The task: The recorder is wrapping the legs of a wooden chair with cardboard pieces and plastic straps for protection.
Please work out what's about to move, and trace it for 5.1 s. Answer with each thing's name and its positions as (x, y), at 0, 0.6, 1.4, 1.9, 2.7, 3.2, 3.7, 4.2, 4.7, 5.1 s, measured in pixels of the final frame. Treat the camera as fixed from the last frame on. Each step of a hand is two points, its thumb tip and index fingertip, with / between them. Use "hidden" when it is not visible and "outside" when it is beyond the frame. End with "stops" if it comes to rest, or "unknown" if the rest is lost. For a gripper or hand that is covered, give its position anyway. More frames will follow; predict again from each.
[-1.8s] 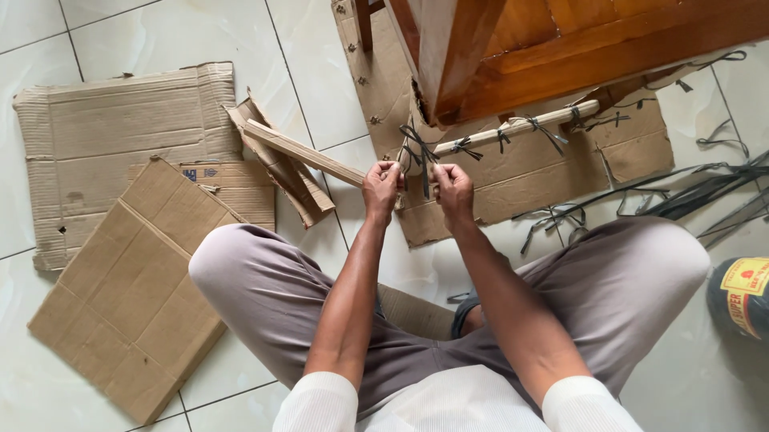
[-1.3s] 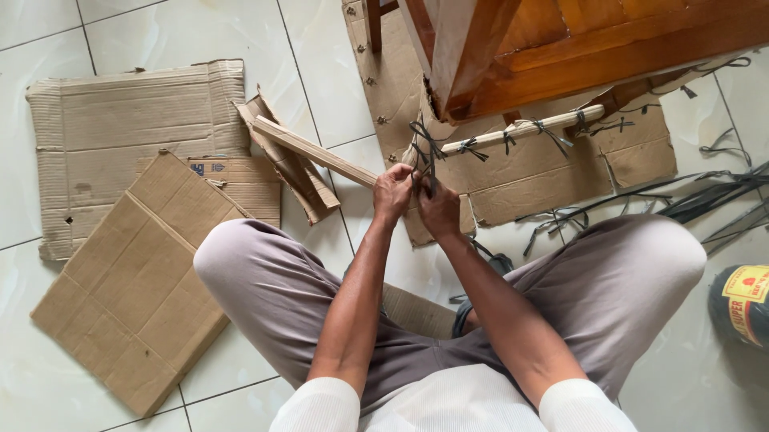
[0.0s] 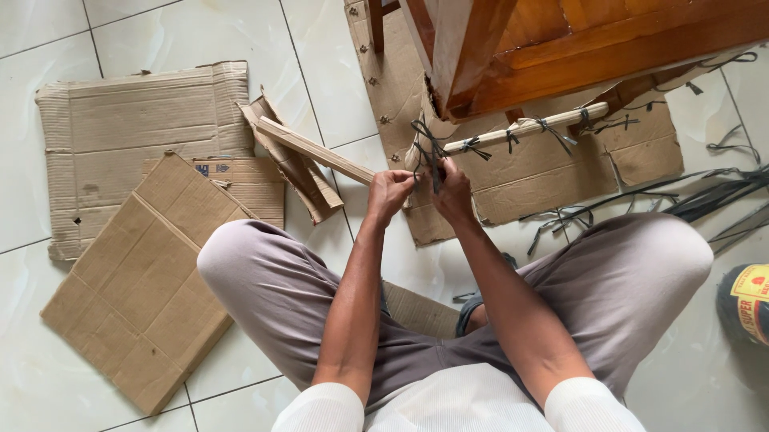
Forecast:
left hand: (417, 176)/(418, 179) (411, 172)/(413, 166) (405, 168)/(403, 161) (395, 167)/(391, 163) (409, 163)/(416, 164) (412, 166)/(416, 166) (410, 170)/(408, 165) (408, 152)/(401, 157) (407, 148)/(403, 150) (407, 171)/(413, 162)

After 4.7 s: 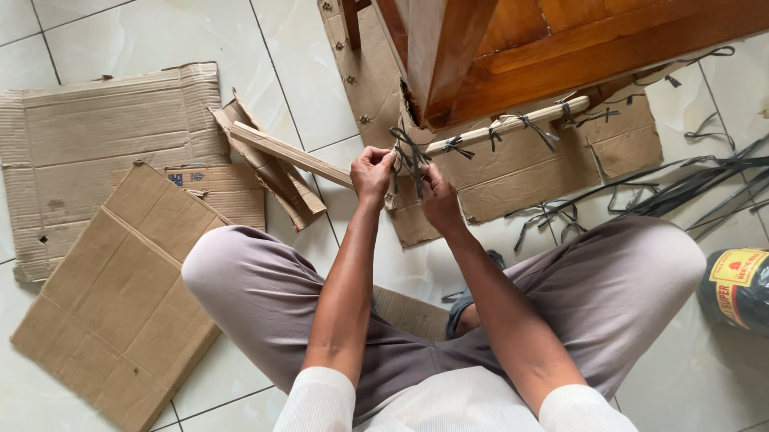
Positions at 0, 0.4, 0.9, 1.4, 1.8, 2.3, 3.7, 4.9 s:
left hand: (393, 151)/(389, 154) (394, 175)/(399, 166) (398, 178)/(400, 173) (400, 162)/(398, 163) (399, 163)/(401, 166) (401, 163)/(402, 167) (401, 164)/(401, 163) (408, 167)/(406, 170)
right hand: (424, 179)/(419, 173) (423, 173)/(419, 170) (408, 178)/(407, 167) (412, 175)/(409, 165) (413, 174)/(415, 167) (411, 170)/(416, 163) (408, 170)/(412, 166) (417, 188)/(421, 185)

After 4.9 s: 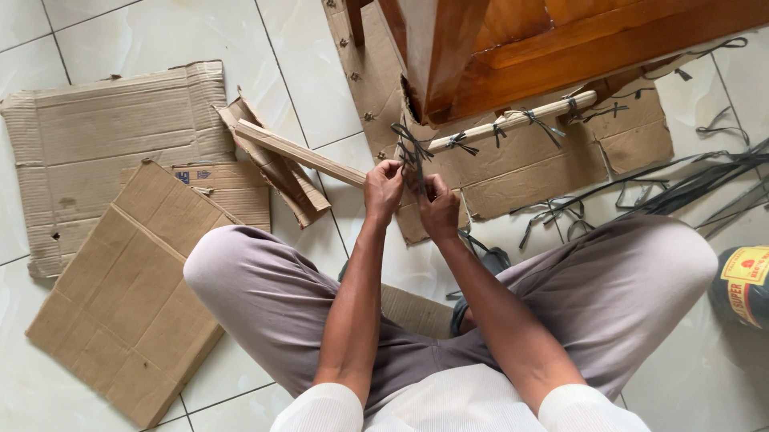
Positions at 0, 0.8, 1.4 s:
left hand: (406, 165)/(405, 167) (412, 177)/(406, 179) (427, 215)/(423, 213)
right hand: (416, 185)/(420, 183) (410, 208)/(413, 203) (436, 219)/(439, 218)

